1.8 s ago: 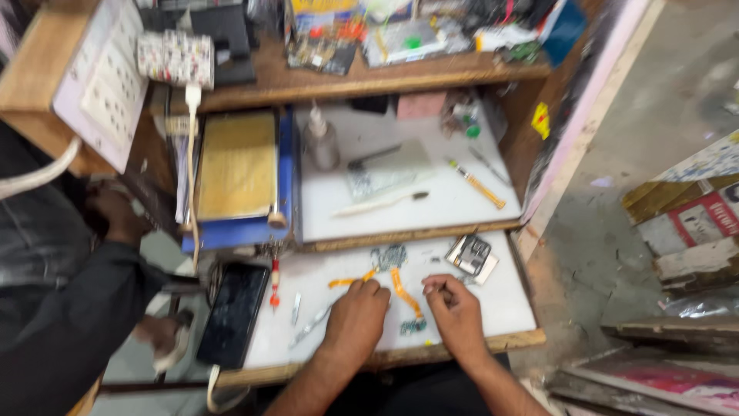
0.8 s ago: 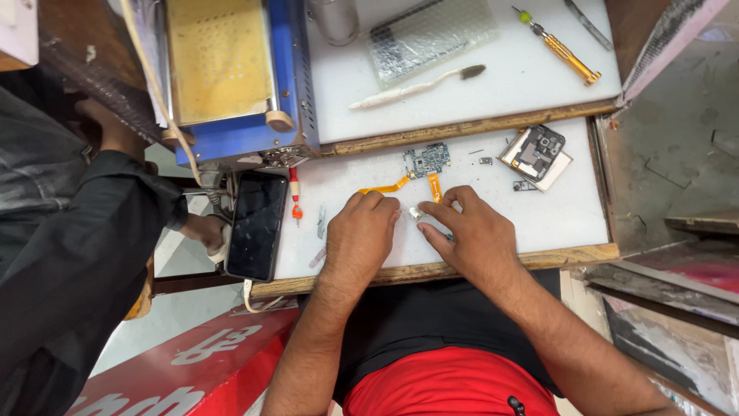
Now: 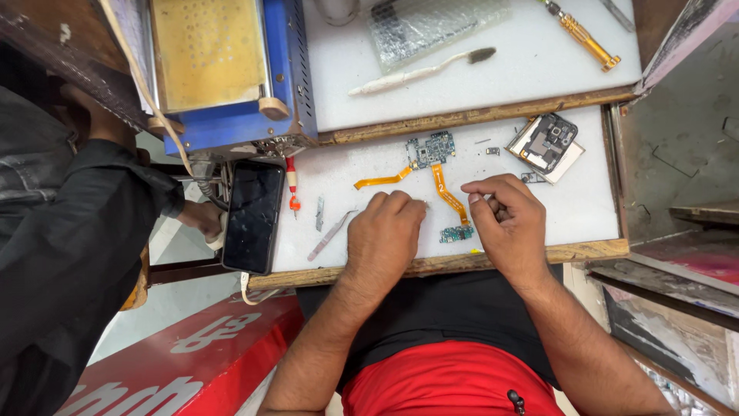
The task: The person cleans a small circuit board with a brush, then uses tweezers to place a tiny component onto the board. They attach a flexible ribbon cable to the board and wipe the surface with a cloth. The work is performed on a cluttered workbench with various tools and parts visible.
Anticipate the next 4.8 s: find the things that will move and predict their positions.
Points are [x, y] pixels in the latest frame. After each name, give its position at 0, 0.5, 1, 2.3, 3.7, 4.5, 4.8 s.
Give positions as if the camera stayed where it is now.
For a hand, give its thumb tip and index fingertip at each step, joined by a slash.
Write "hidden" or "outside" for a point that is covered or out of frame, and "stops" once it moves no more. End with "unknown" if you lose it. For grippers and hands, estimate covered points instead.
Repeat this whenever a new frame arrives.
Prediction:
black plastic motherboard cover: [550, 142] [550, 142] [550, 142] [550, 142] [518, 175] [502, 188] [502, 188]
small silver metal shield: [419, 205] [420, 204] [420, 208] hidden [345, 190] stops
left hand: [420, 216]/[421, 208] [413, 212]/[415, 192] [417, 218]/[419, 199] [406, 194]/[407, 165] [498, 195]/[502, 184] [472, 206]/[464, 192] [476, 100]/[468, 90]
right hand: [473, 197]/[466, 188] [466, 204]/[456, 192] [441, 220]/[430, 204] [558, 189]/[557, 183] [574, 173]/[567, 164] [482, 189]/[470, 182] [515, 184]/[506, 181]

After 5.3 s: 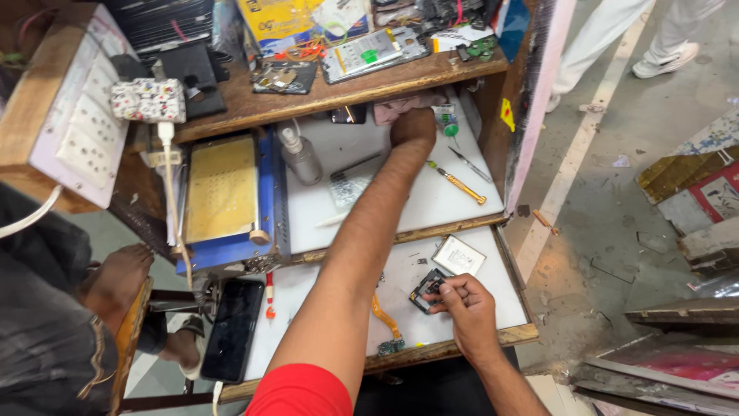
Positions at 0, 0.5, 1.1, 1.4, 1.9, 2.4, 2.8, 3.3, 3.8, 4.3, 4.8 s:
pink cleaning cloth: [423, 102] [403, 116] [297, 373] [369, 353] [352, 341] [380, 323] [384, 328] [369, 323] [383, 321] [379, 329] [385, 328]
small black phone module: [426, 289] [436, 288] [410, 296] [396, 314] [398, 312] [399, 311] [400, 311] [401, 310] [402, 304] stops
left hand: [432, 113]/[435, 110] [381, 108]/[381, 104] [276, 375]/[286, 360] [376, 337]/[376, 323] [352, 330]/[352, 310] [381, 314]/[382, 299] [383, 318]/[385, 304] [367, 320]/[372, 306] [384, 322]/[384, 302] [389, 318]/[385, 308] [393, 314]/[386, 308]
right hand: [442, 281]/[438, 282] [441, 284]/[437, 285] [418, 301]/[416, 293] [405, 319]/[401, 305] [404, 317]/[400, 303] [404, 321]/[399, 308] [403, 321]/[398, 311] [407, 316]/[403, 303] [408, 316]/[405, 304] [402, 313]/[397, 300] [399, 310]/[394, 299]

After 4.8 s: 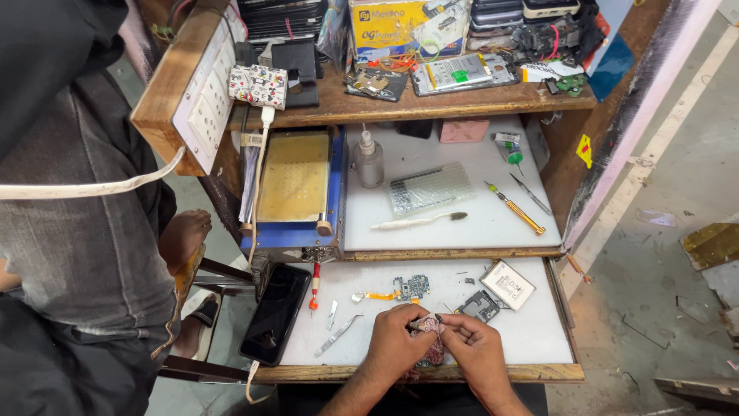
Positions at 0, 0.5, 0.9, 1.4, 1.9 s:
pink cleaning cloth: [431, 339] [414, 333] [432, 328] [419, 330] [317, 259]
left hand: [437, 327]/[429, 320] [413, 327]/[418, 311] [434, 330]/[438, 313] [414, 324]/[421, 297] [317, 265]/[325, 239]
right hand: [440, 325]/[436, 313] [454, 323]/[451, 312] stops

